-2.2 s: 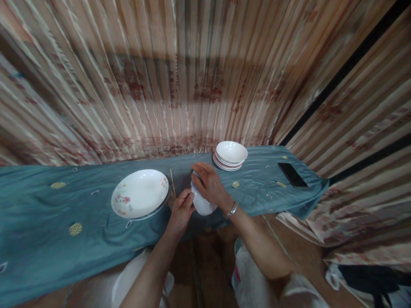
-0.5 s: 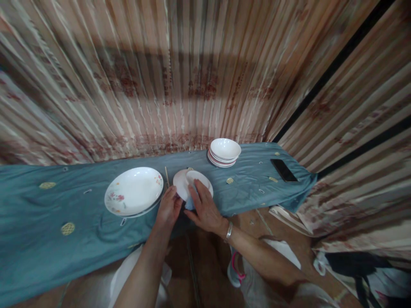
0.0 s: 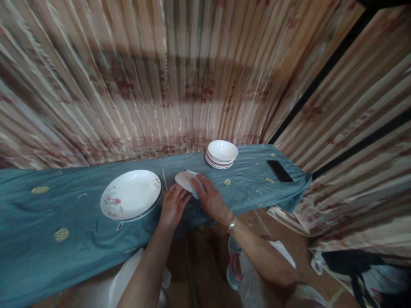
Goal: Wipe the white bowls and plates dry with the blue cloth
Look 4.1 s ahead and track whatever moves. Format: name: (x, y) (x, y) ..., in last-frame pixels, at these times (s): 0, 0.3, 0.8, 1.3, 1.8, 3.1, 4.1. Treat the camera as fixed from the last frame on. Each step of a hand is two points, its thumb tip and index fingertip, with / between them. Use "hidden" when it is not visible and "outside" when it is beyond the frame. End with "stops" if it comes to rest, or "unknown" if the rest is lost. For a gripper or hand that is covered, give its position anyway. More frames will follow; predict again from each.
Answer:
white floral plate: (191, 182) (203, 177) (204, 187) (215, 192) (233, 190) (236, 190) (236, 190)
light blue cloth: (198, 187) (218, 174) (226, 179) (233, 180) (244, 179) (198, 188) (204, 190)
left hand: (182, 185)/(181, 186) (181, 187)/(180, 185) (187, 196)/(185, 193) (203, 201)/(197, 197) (223, 204)/(221, 197) (178, 198)/(178, 190) (113, 204)/(107, 202)
right hand: (201, 193)/(190, 180) (218, 181)/(213, 164) (219, 181)/(218, 177) (229, 182)/(228, 180) (244, 182)/(240, 179) (193, 189)/(190, 185) (200, 188)/(197, 185)

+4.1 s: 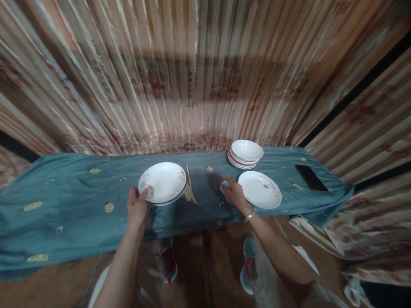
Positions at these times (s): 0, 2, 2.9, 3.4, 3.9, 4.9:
white floral plate: (162, 182) (158, 183) (157, 182) (157, 181) (192, 186) (209, 190)
light blue cloth: (225, 186) (182, 188) (182, 188) (182, 189) (192, 183) (210, 171)
right hand: (222, 184)/(219, 181) (177, 185)/(179, 175) stops

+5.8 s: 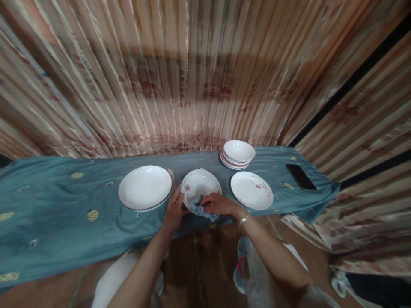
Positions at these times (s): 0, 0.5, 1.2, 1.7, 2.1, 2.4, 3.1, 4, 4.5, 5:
light blue cloth: (202, 208) (209, 176) (185, 180) (189, 200) (205, 207) (207, 195) (199, 181) (209, 198) (211, 177) (199, 171)
right hand: (206, 211)/(200, 212) (209, 184)/(204, 180) (188, 189)/(179, 182) (192, 206)/(187, 207) (207, 208)/(201, 212) (210, 199)/(208, 203) (200, 187)/(193, 181) (212, 201)/(211, 206) (212, 186)/(206, 179) (198, 183)/(192, 173)

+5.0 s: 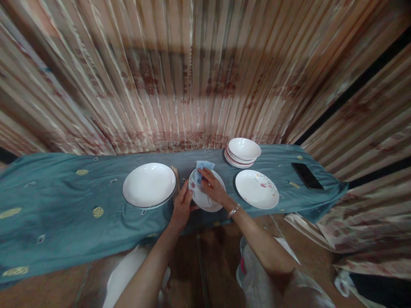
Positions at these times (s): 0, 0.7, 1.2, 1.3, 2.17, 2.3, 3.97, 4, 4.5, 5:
white floral plate: (207, 189) (206, 187) (205, 188) (206, 188) (210, 184) (207, 184) hidden hidden hidden (207, 177)
light blue cloth: (204, 169) (197, 197) (209, 196) (212, 195) (237, 167) (226, 170) (212, 169) (212, 169) (194, 180) (197, 171)
left hand: (194, 190)/(190, 180) (189, 188)/(189, 180) (190, 187)/(186, 179) (190, 188)/(186, 179) (201, 187)/(200, 191) (195, 184)/(194, 188) unknown
right hand: (202, 182)/(196, 171) (200, 214)/(197, 207) (215, 208)/(210, 207) (216, 206)/(212, 205) (245, 170)/(236, 171) (229, 179)/(224, 173) (213, 174)/(215, 161) (213, 174)/(215, 160) (196, 199)/(195, 180) (199, 191)/(194, 175)

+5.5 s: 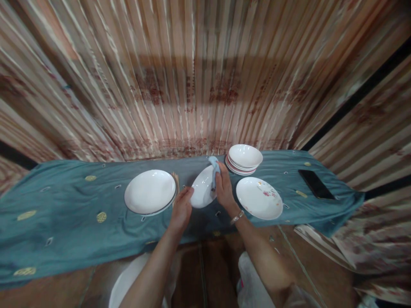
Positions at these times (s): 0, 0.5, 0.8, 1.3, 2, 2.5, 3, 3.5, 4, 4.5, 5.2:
light blue cloth: (215, 169) (215, 178) (212, 181) (210, 188) (206, 171) (191, 186) (204, 201) (218, 192) (217, 174) (202, 186) (215, 187)
right hand: (219, 174)/(216, 162) (217, 179)/(217, 172) (212, 185)/(215, 176) (208, 199)/(212, 185) (204, 186)/(206, 169) (195, 203)/(188, 190) (207, 219)/(201, 203) (215, 207)/(220, 189) (216, 186)/(218, 172) (200, 207)/(205, 185) (212, 204)/(215, 185)

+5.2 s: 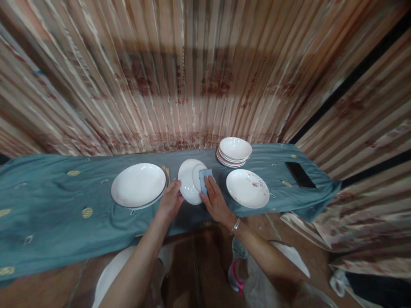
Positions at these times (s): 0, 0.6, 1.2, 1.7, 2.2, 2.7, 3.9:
light blue cloth: (205, 179) (188, 167) (207, 167) (208, 176) (205, 181) (196, 189) (187, 171)
left hand: (185, 180)/(184, 183) (190, 186)/(189, 187) (189, 186)/(188, 191) (183, 184)/(182, 187) (175, 180)/(176, 180) (177, 181)/(180, 180) (189, 183)/(189, 183)
right hand: (202, 195)/(205, 177) (189, 185)/(184, 171) (212, 164)/(207, 160) (210, 174)/(207, 170) (207, 188)/(206, 178) (198, 205)/(196, 188) (192, 186)/(185, 174)

